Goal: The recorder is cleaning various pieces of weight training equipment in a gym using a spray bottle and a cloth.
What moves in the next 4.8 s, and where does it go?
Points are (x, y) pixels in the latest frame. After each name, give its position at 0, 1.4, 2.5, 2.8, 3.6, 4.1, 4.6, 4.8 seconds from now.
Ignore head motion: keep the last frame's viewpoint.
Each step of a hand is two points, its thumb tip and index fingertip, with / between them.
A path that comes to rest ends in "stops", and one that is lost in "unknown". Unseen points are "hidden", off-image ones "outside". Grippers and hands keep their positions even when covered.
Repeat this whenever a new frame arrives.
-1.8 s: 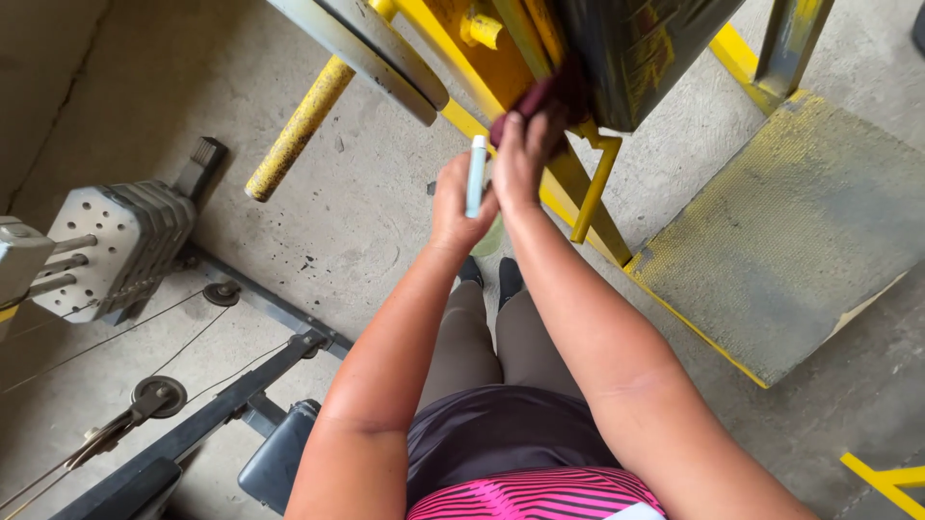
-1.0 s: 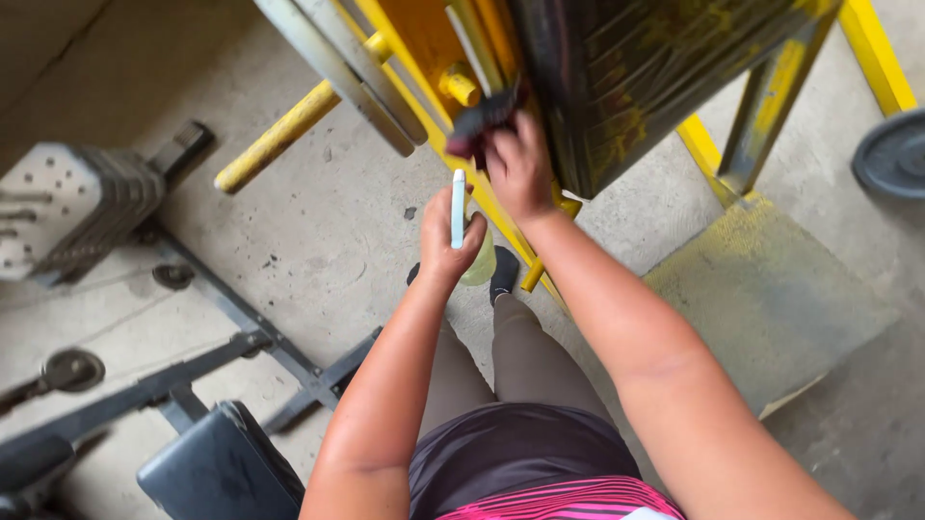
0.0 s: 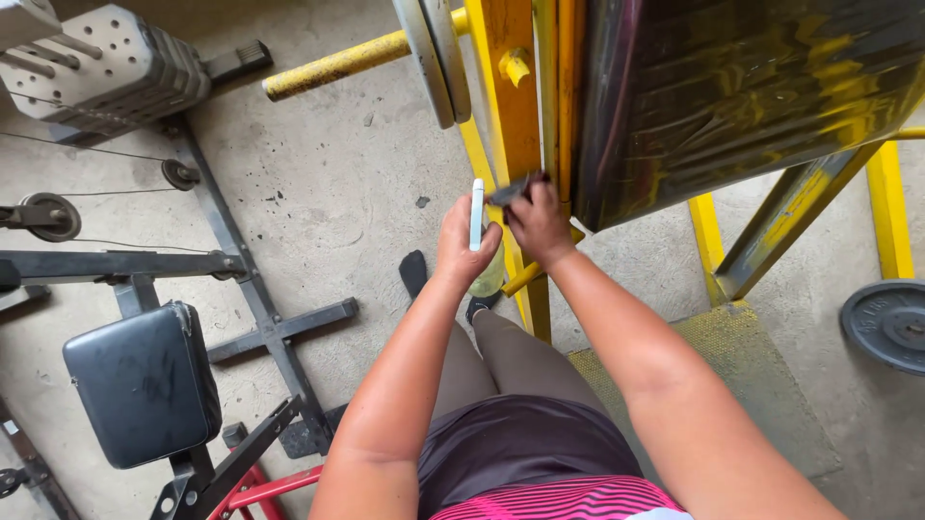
clear green spray bottle: (481, 248) (487, 163) (496, 129) (541, 67) (506, 121) (526, 136) (552, 217) (547, 234)
maroon cleaning cloth: (516, 189) (532, 44) outside outside outside outside (589, 134) (601, 78)
left hand: (493, 224)/(484, 194) (500, 123)/(492, 95) (517, 87)/(504, 67) (577, 10)/outside (546, 57)/(526, 49) (564, 76)/(540, 67) (586, 171)/(571, 160) (577, 190)/(559, 178)
right hand: (509, 213)/(509, 198) (541, 77)/(527, 67) outside (585, 70)/(580, 37) (561, 11)/outside outside (580, 176)/(570, 145) (586, 124)/(577, 100)

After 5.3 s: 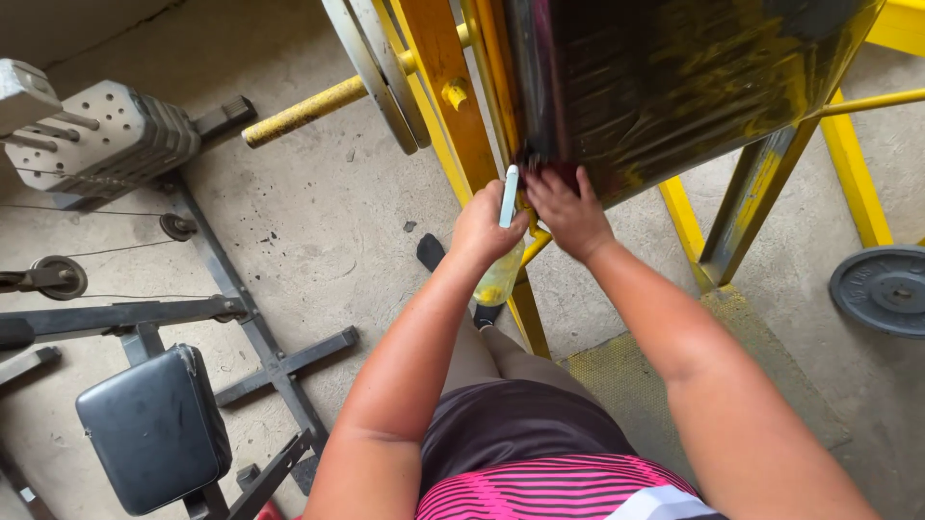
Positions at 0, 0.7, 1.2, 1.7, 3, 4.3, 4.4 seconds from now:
clear green spray bottle: (500, 251) (435, 247) (319, 247) (271, 249) (328, 188) (321, 189) (318, 188)
maroon cleaning cloth: (546, 173) (517, 158) (266, 135) (248, 151) (328, 10) (335, 20) (354, 44)
left hand: (523, 213)/(504, 197) (446, 212)/(430, 193) (311, 207)/(296, 190) (268, 213)/(252, 197) (334, 152)/(325, 127) (327, 153)/(318, 128) (326, 153)/(315, 126)
right hand: (545, 208)/(530, 189) (542, 202)/(533, 181) (305, 173)/(277, 150) (265, 190)/(237, 169) (334, 43)/(318, 5) (352, 73)/(335, 18) (363, 98)/(350, 46)

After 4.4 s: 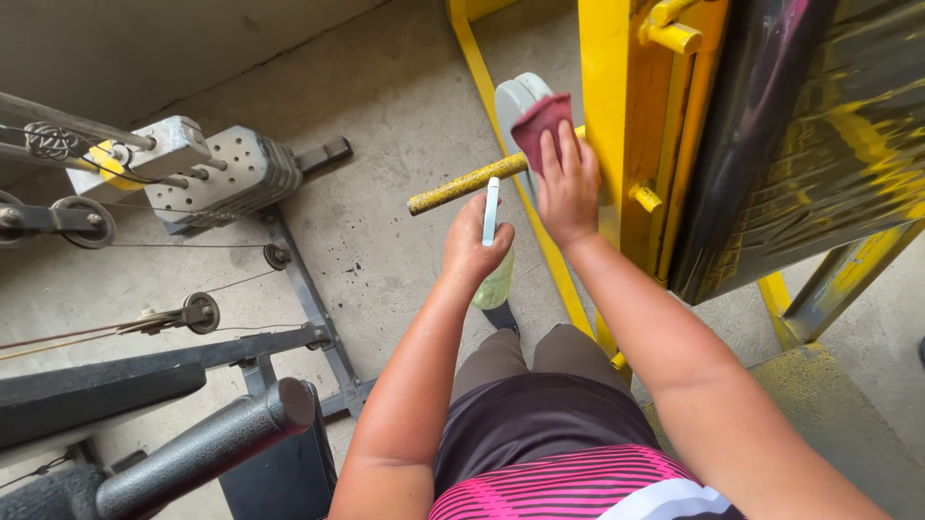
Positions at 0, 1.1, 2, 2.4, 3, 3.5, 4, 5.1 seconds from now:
clear green spray bottle: (491, 259) (488, 262) (491, 266) (526, 292) (713, 314) (717, 297) (738, 193) (808, 135)
maroon cleaning cloth: (545, 130) (504, 102) (504, 89) (558, 230) (805, 279) (787, 243) (833, 39) hidden
left hand: (505, 227)/(494, 201) (500, 234)/(491, 208) (505, 237)/(496, 212) (547, 263)/(544, 238) (747, 289)/(745, 259) (745, 269)/(728, 234) (769, 145)/(752, 107) (860, 55)/(795, 40)
right hand: (539, 176)/(546, 133) (503, 146)/(510, 96) (502, 119)/(505, 87) (568, 260)/(565, 226) (825, 286)/(824, 262) (804, 243)/(789, 221) (789, 99)/(811, 45) outside

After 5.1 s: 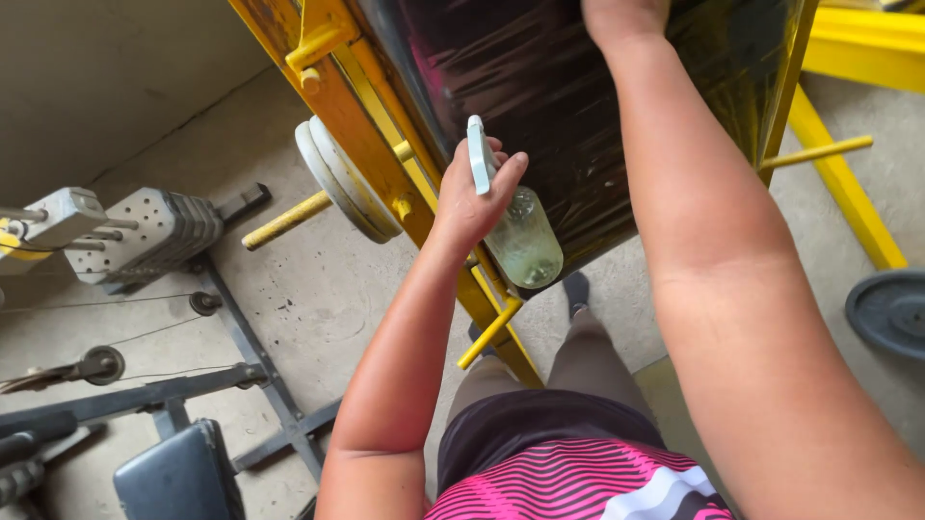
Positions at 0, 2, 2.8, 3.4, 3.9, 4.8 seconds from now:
clear green spray bottle: (513, 220) (556, 164) (476, 213) (431, 256) (454, 240) (463, 218)
maroon cleaning cloth: hidden hidden (363, 35) (395, 144) (462, 104) (356, 13)
left hand: (521, 157)/(491, 141) (557, 102)/(533, 88) (461, 154)/(437, 141) (403, 203)/(386, 188) (441, 169)/(420, 165) (461, 137)/(436, 140)

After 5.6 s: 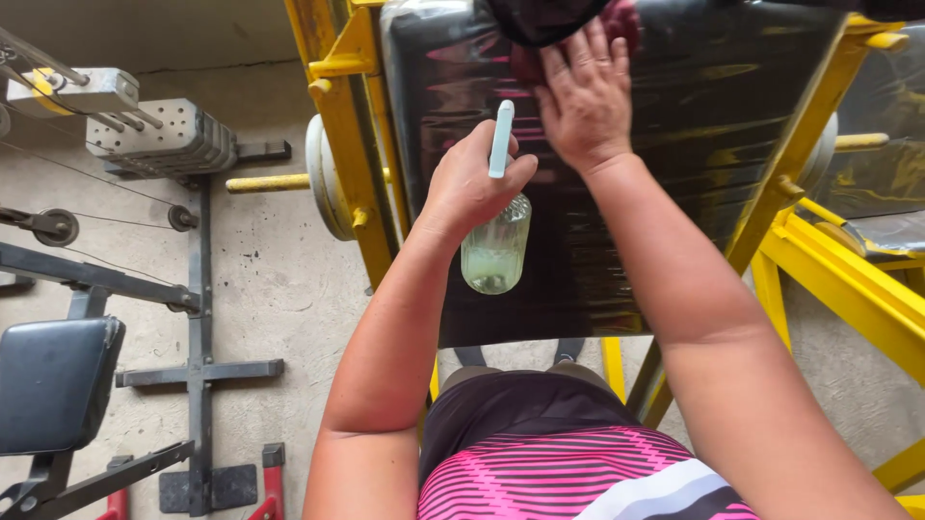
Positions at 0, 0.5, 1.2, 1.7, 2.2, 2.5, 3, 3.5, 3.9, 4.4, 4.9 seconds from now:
clear green spray bottle: (496, 221) (590, 218) (672, 213) (729, 187) (700, 202) (699, 205) (618, 230) (528, 228) (537, 231) (550, 227) (550, 273)
maroon cleaning cloth: (578, 46) (630, 118) (790, 2) (753, 146) (751, 100) (749, 64) (758, 51) (560, 37) (673, 70) (557, 105) (651, 187)
left hand: (532, 165)/(509, 155) (628, 162)/(603, 150) (718, 153)/(685, 143) (773, 112)/(741, 115) (736, 135)/(705, 130) (734, 139)/(705, 136) (653, 168)/(631, 158) (556, 169)/(539, 163) (572, 178)/(557, 169) (580, 178)/(574, 165) (576, 223)/(562, 210)
right hand: (543, 88)/(550, 36) (597, 178)/(602, 139) (727, 61)/(742, 16) (693, 215)/(713, 169) (736, 3)/outside (704, 121)/(734, 66) (686, 78)/(722, 45) outside/(567, 9) (665, 105)/(692, 53) (549, 159)/(553, 119) (618, 230)/(633, 195)

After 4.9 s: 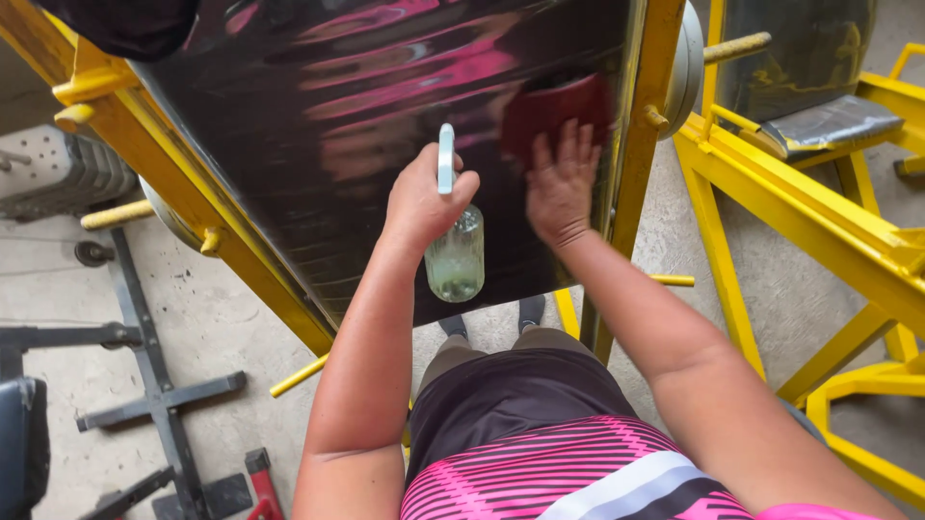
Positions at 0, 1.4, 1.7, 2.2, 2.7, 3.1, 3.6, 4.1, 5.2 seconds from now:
clear green spray bottle: (452, 234) (376, 308) (376, 307) (355, 318) (339, 328) (308, 361) (329, 355) (315, 382) (356, 346)
maroon cleaning cloth: (555, 121) (319, 193) (485, 154) (276, 196) (311, 249) (254, 205) (322, 257) (306, 291) (363, 261)
left hand: (467, 175)/(453, 163) (364, 259)/(350, 257) (369, 256)/(359, 250) (347, 271)/(334, 271) (330, 282)/(323, 278) (304, 319)/(292, 308) (330, 314)/(313, 299) (310, 345)/(301, 331) (345, 314)/(334, 313)
right hand: (532, 174)/(537, 134) (356, 227)/(318, 212) (486, 199)/(470, 168) (312, 236)/(272, 212) (354, 278)/(323, 270) (264, 227)/(232, 206) (356, 282)/(324, 273) (331, 323)/(308, 308) (396, 285)/(361, 280)

